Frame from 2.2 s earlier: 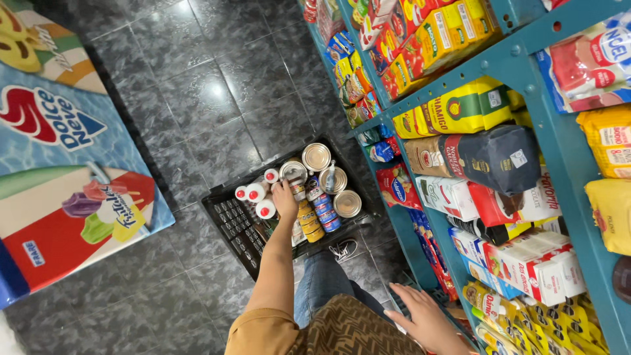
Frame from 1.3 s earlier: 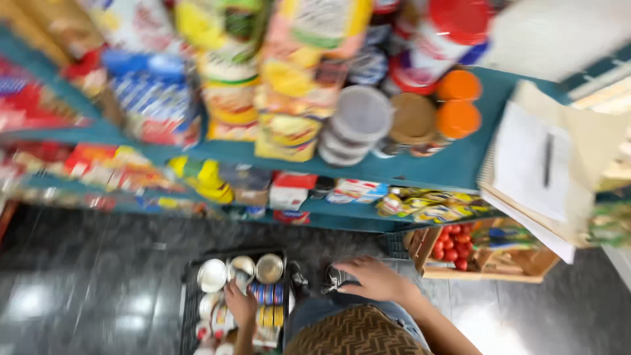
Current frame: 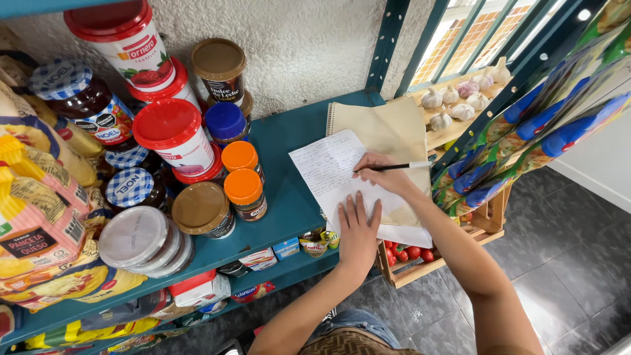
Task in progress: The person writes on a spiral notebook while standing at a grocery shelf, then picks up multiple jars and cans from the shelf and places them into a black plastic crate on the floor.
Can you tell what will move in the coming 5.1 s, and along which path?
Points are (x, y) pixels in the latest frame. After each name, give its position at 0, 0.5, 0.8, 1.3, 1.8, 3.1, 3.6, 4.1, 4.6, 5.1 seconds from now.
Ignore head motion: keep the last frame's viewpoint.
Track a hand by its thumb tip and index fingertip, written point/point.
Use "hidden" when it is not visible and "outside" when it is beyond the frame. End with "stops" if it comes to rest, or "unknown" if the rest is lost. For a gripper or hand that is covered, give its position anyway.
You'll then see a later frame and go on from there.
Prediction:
black pen with white cap: (392, 167) (392, 158) (387, 150) (386, 159) (384, 160) (386, 158) stops
left hand: (383, 247)/(379, 207) (393, 230)/(371, 193) stops

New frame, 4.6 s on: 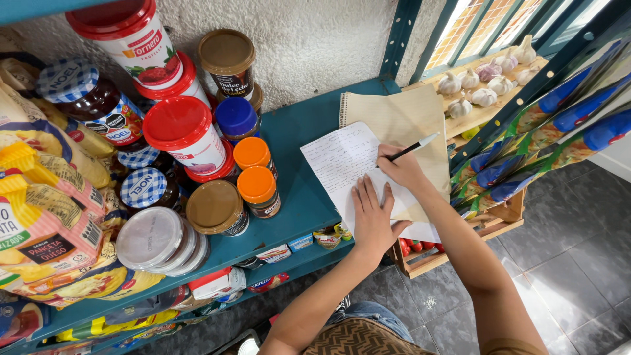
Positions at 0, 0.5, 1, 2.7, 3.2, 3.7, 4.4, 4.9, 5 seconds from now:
left hand: (413, 230)/(388, 191) (414, 230)/(389, 191) (413, 231)/(388, 192) (327, 237)/(311, 240) outside (423, 221)/(374, 176) (419, 224)/(394, 183) stops

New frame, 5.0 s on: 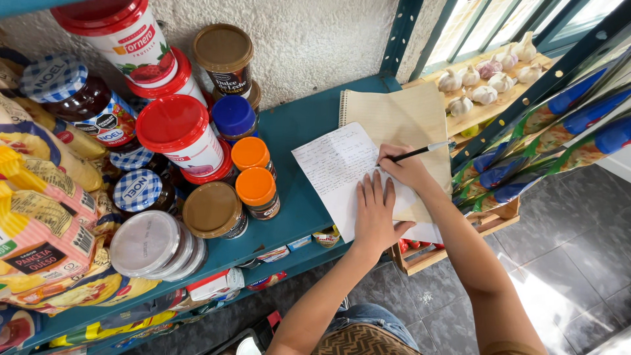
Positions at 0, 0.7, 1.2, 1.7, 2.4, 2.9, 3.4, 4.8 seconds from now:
black pen with white cap: (412, 153) (413, 152) (413, 152) (415, 151) (413, 149) (416, 148) (414, 148) (432, 141)
right hand: (380, 165)/(381, 170) (382, 165)/(385, 171) (383, 164)/(387, 170) (385, 162)/(387, 168) (385, 160)/(389, 166) (386, 159)/(390, 166) (388, 159)/(391, 166) (395, 149)/(395, 156)

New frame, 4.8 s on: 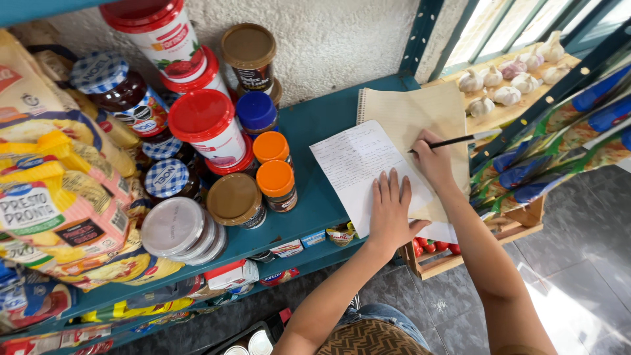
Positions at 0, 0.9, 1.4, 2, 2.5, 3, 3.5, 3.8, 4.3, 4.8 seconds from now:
black pen with white cap: (454, 141) (455, 146) (444, 146) (442, 148) (428, 155) (435, 152) stops
left hand: (431, 231)/(408, 185) (449, 229)/(428, 185) (441, 227)/(420, 185) stops
right hand: (415, 149)/(415, 155) (421, 150)/(416, 152) (410, 160)/(409, 164) (406, 161)/(400, 160) (395, 161)/(391, 157) (401, 162)/(400, 166) (401, 162)/(403, 167) (402, 161)/(405, 167) stops

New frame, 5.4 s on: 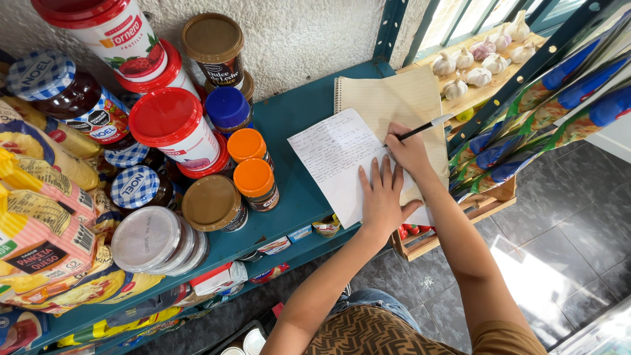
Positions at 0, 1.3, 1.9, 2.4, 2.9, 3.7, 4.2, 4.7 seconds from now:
white handwritten paper sheet: (344, 165) (345, 164) (347, 164) (363, 159) (363, 159) (351, 160) stops
left hand: (423, 209)/(400, 170) (423, 209)/(400, 170) (424, 211)/(403, 171) (374, 249)/(364, 213) (382, 237)/(370, 204) (407, 190)/(391, 163) stops
right hand: (388, 142)/(391, 148) (389, 141)/(392, 147) (389, 129)/(390, 121) (405, 161)/(418, 149) (369, 264)/(373, 266) (398, 141)/(392, 125) (391, 141)/(390, 143) (386, 143)/(388, 145)

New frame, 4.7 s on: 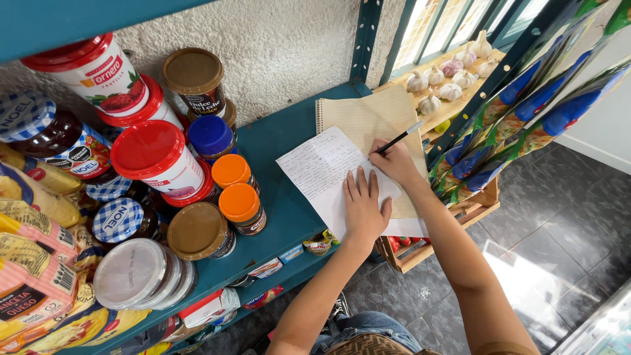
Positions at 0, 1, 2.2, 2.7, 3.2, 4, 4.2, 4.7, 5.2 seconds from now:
white handwritten paper sheet: (334, 178) (350, 169) (364, 164) stops
small jar with orange lid: (243, 208) (243, 208) (243, 208) (249, 203) (263, 204) stops
brown-lidded dulce de leche tub: (201, 233) (201, 233) (201, 233) (201, 233) (201, 233) (222, 234) (222, 240) (278, 267) (252, 312)
left hand: (391, 205)/(374, 178) (395, 211)/(389, 181) outside outside (252, 326)/(227, 311) (252, 250)/(201, 244) (257, 259)/(210, 247) (301, 288)/(269, 257) (254, 335)/(231, 309)
right hand: (368, 160)/(370, 161) (391, 165)/(395, 141) (258, 256)/(262, 210) (249, 241)/(261, 207) (296, 262)/(298, 241) (328, 292)/(322, 285) (324, 287)/(316, 280) (281, 156)/(291, 123) (179, 115)/(186, 68)

